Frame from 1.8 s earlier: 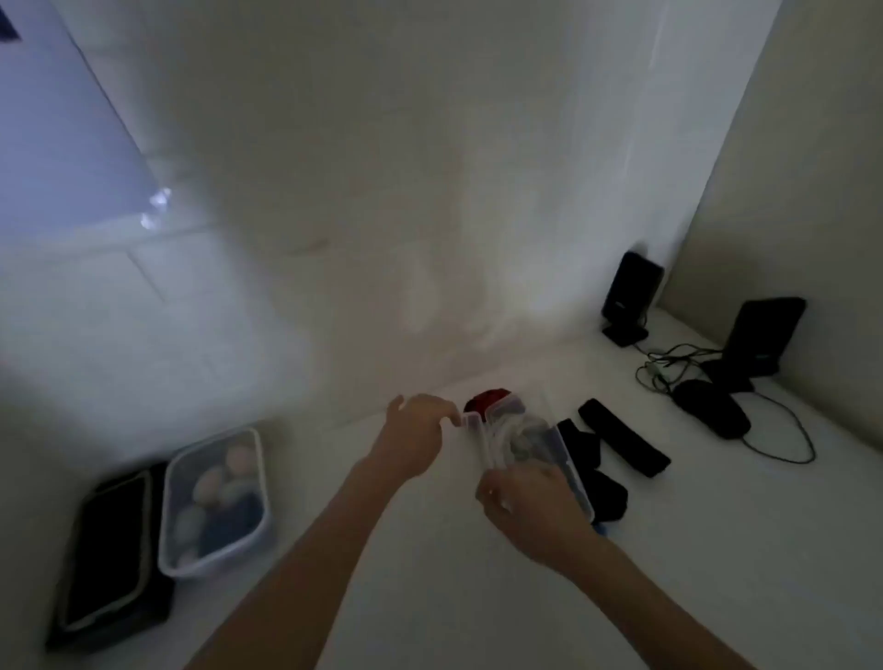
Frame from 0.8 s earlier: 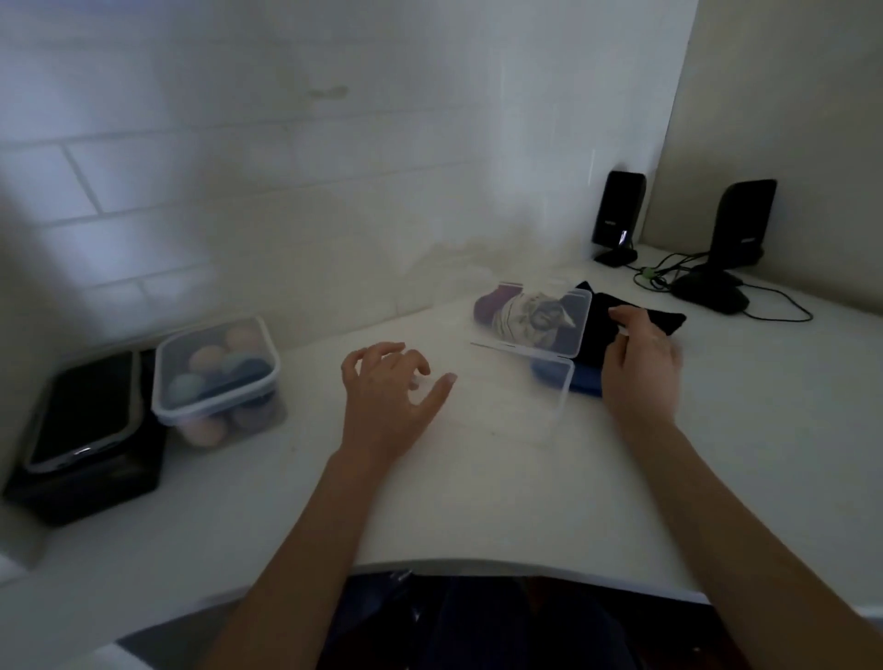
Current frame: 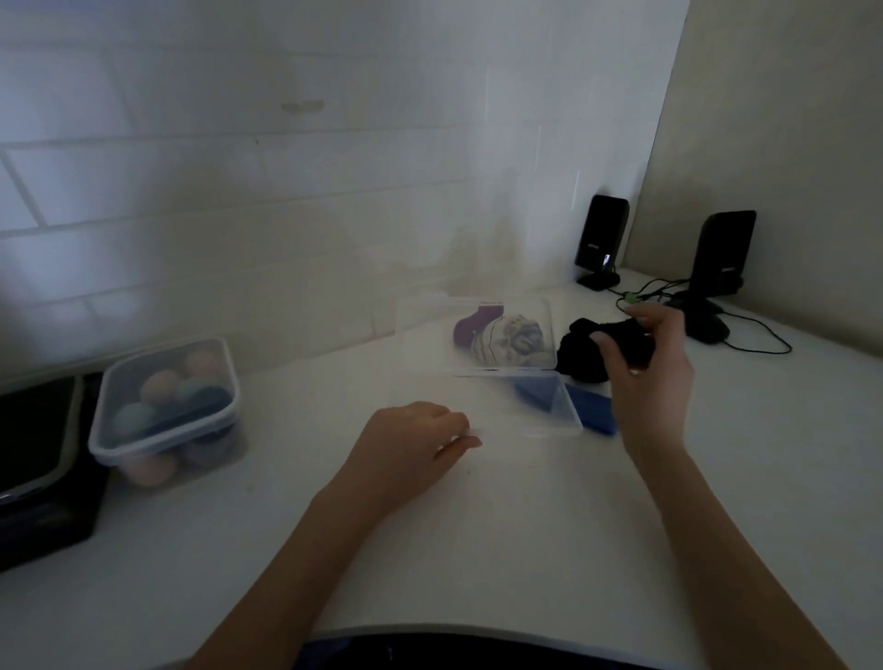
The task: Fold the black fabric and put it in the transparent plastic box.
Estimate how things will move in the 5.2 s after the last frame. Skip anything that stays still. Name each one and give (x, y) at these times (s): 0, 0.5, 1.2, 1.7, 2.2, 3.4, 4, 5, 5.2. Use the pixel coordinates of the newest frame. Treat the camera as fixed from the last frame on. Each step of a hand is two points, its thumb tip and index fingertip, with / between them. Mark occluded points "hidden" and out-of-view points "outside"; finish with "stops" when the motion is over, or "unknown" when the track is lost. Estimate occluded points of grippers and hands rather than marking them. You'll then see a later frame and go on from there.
transparent plastic box with hinged lid: (486, 394) (480, 414) stops
black fabric band: (602, 349) (510, 345) (468, 385) (489, 367) (457, 352) (488, 352) (492, 362) (415, 434) (415, 438)
left hand: (478, 435)/(454, 440) (509, 328)/(520, 325) (508, 378)/(514, 346) (493, 352)/(513, 357) (452, 324)/(479, 330) (488, 367)/(499, 342) (481, 350)/(502, 338) (402, 383)/(405, 391) (398, 382)/(405, 391)
right hand: (600, 333)/(623, 310) (511, 304)/(516, 270) (487, 349)/(473, 337) (496, 333)/(485, 314) (474, 379)/(466, 360) (487, 327)/(485, 333) (486, 348)/(500, 328) (418, 411)/(428, 404) (410, 425)/(416, 417)

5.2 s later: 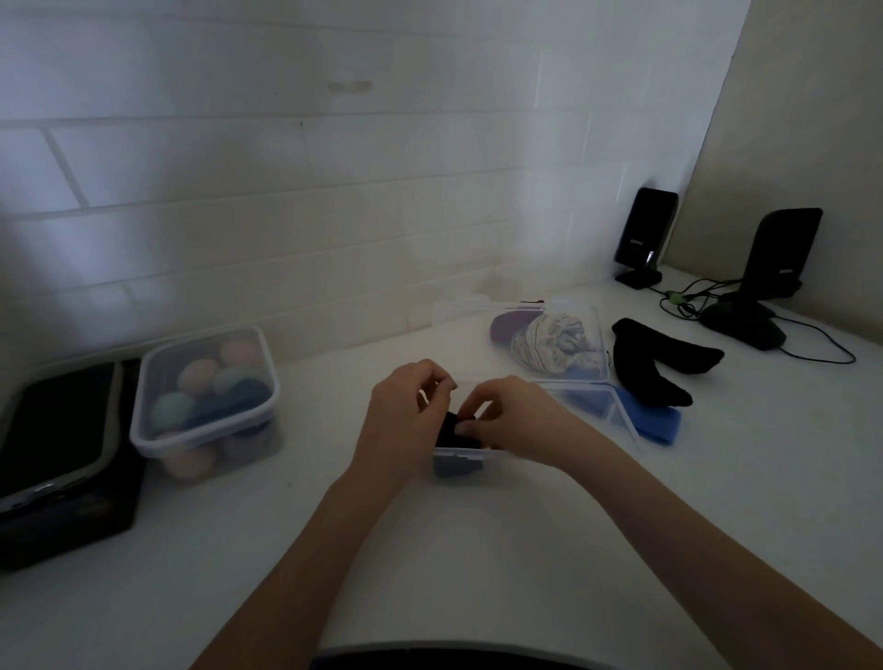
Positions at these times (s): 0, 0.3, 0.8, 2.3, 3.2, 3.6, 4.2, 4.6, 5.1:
black fabric band: (457, 439) (458, 445) (457, 441) (471, 456) stops
black fabric band: (642, 376) (642, 376) (642, 376) (660, 317) (532, 335) (543, 362) (535, 364) (572, 362) (577, 375)
left hand: (442, 381)/(449, 391) (442, 382)/(447, 395) (438, 380)/(448, 395) (514, 321)/(504, 348) (499, 291)/(534, 309) (508, 321)/(549, 334) (528, 324)/(549, 345) (563, 368)/(592, 361) (570, 388)/(599, 390)
right hand: (452, 426)/(458, 418) (444, 429)/(440, 425) (436, 430)/(457, 430) (679, 336)/(684, 301) (535, 402)/(534, 326) (547, 397)/(536, 355) (543, 402)/(532, 363) (576, 346)/(590, 352) (580, 343)/(599, 349)

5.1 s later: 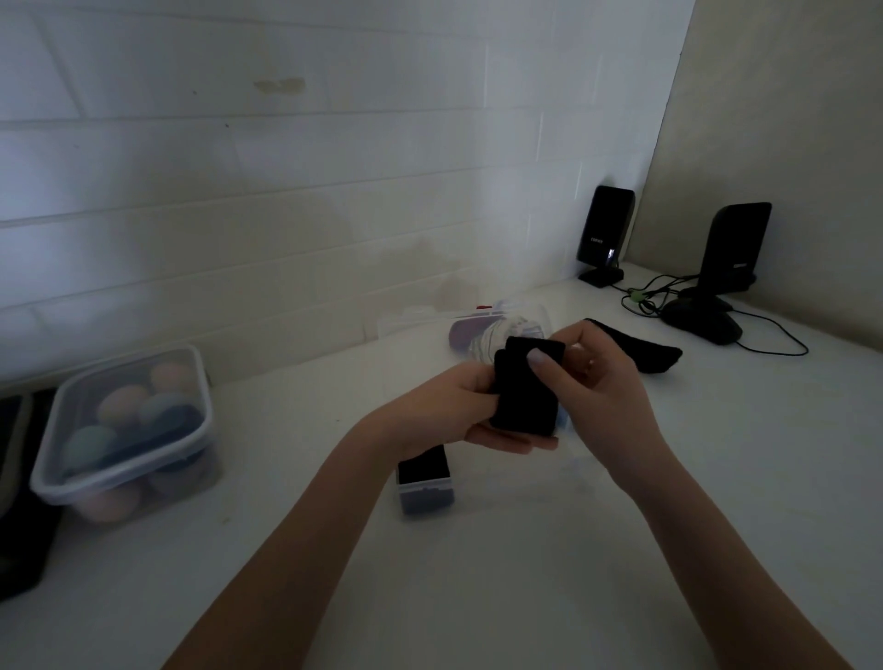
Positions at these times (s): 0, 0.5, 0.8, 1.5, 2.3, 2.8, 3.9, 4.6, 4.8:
black fabric band: (527, 387) (531, 392) (515, 389) (464, 453) (456, 459) (460, 463) (487, 463) stops
black fabric band: (637, 351) (637, 351) (637, 351) (637, 351) (637, 351) (637, 351) (626, 348) (555, 310) (501, 343)
left hand: (523, 400)/(552, 401) (523, 375)/(540, 374) (503, 366)/(505, 387) (430, 447)/(449, 428) (444, 461)/(458, 430) (452, 455)/(445, 462) (451, 395)/(465, 390) (522, 323)/(540, 338) (494, 317)/(521, 330)
right hand: (530, 353)/(548, 358) (533, 356)/(553, 356) (529, 368)/(545, 353) (473, 449)/(461, 435) (462, 453)/(455, 438) (450, 462)/(456, 458) (628, 372)/(639, 354) (559, 334)/(556, 302) (496, 388)/(494, 325)

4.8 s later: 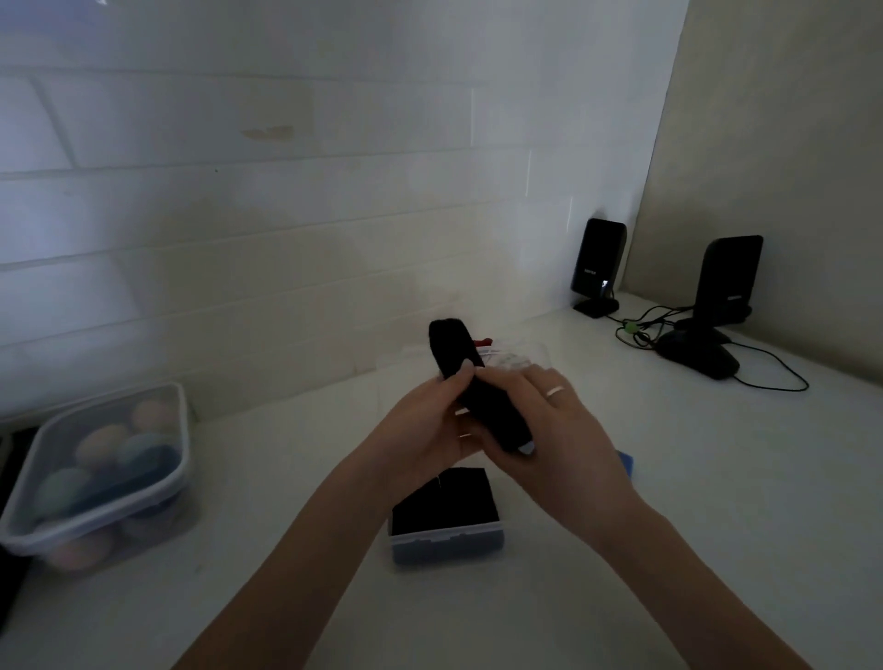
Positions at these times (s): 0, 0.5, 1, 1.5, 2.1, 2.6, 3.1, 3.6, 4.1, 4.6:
black fabric band: (479, 387) (450, 404) (472, 403) (493, 419) (499, 426) (523, 451) (498, 506) (495, 511) (496, 510) (498, 517)
left hand: (474, 359)/(504, 370) (465, 375)/(494, 384) (481, 408)/(512, 407) (504, 431)/(535, 434) (499, 397)/(514, 417) (458, 391)/(471, 405) (485, 494)/(499, 474) (481, 510)/(496, 495) (482, 505)/(496, 494) (488, 480)/(499, 456)
right hand: (475, 432)/(473, 367) (486, 447)/(449, 415) (477, 417)/(482, 417) (500, 384)/(504, 397) (500, 392)/(521, 381) (522, 418)/(535, 415) (516, 488)/(501, 485) (511, 513)/(489, 493) (507, 536)/(497, 496) (527, 463)/(509, 444)

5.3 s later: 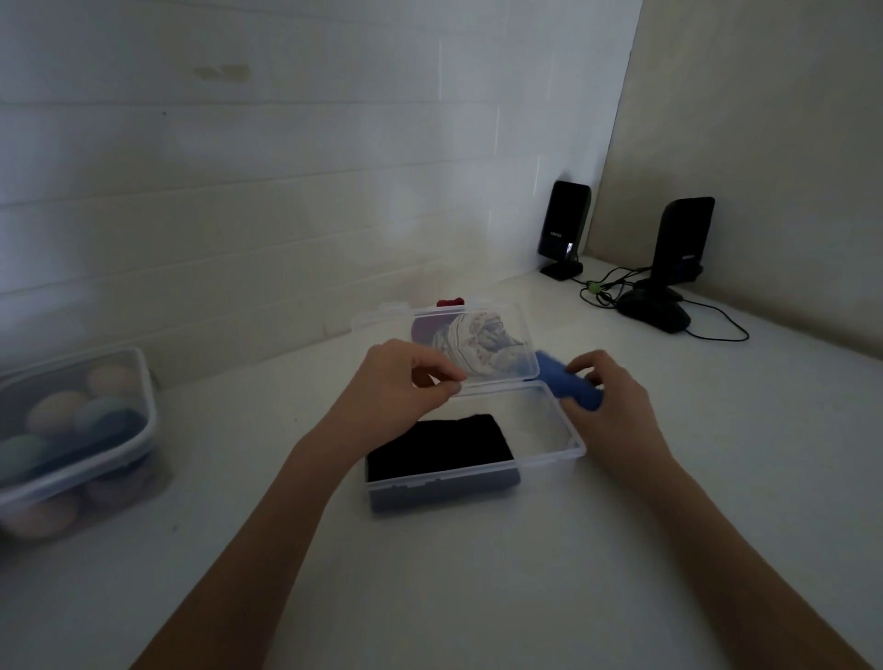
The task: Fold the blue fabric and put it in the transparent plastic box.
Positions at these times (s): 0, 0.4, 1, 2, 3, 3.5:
blue fabric band: (567, 381) (515, 362) (487, 397) (529, 400) (533, 437) (536, 448)
left hand: (459, 381)/(470, 377) (509, 368)/(513, 359) (497, 368)/(502, 373) (504, 403)/(521, 403) (521, 428)/(510, 422) (490, 441)/(493, 420)
right hand: (564, 397)/(568, 370) (506, 399)/(529, 358) (499, 435)/(483, 386) (531, 370)/(563, 393) (524, 412)/(522, 405) (530, 446)/(519, 430)

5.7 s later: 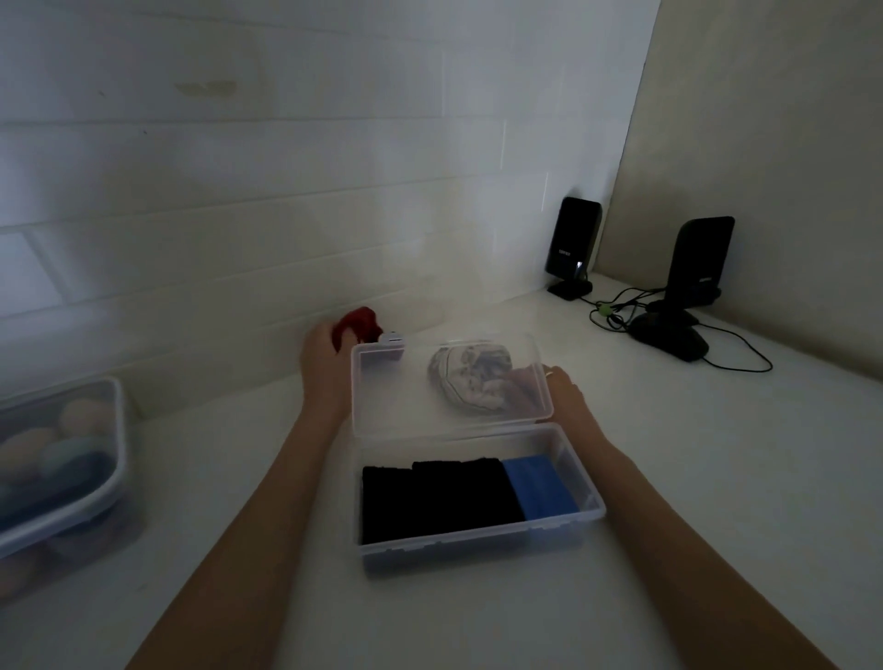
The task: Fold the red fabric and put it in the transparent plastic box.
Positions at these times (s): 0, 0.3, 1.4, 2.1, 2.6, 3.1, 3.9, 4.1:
red fabric scrunchie: (360, 333) (320, 327) (451, 365) (445, 404) (415, 454) (413, 478) (409, 483) (407, 486)
left hand: (350, 325)/(356, 331) (288, 310)/(297, 315) (447, 373)/(449, 319) (456, 447)/(472, 379) (421, 485)/(414, 416) (385, 455)/(410, 440) (381, 482)/(391, 464) (382, 495)/(374, 481)
right hand: (516, 386)/(511, 389) (554, 363)/(530, 374) (460, 398)/(448, 377) (480, 382)/(483, 393) (453, 431)/(416, 423) (442, 453)/(423, 447) (415, 479)/(396, 460) (387, 505)/(385, 478)

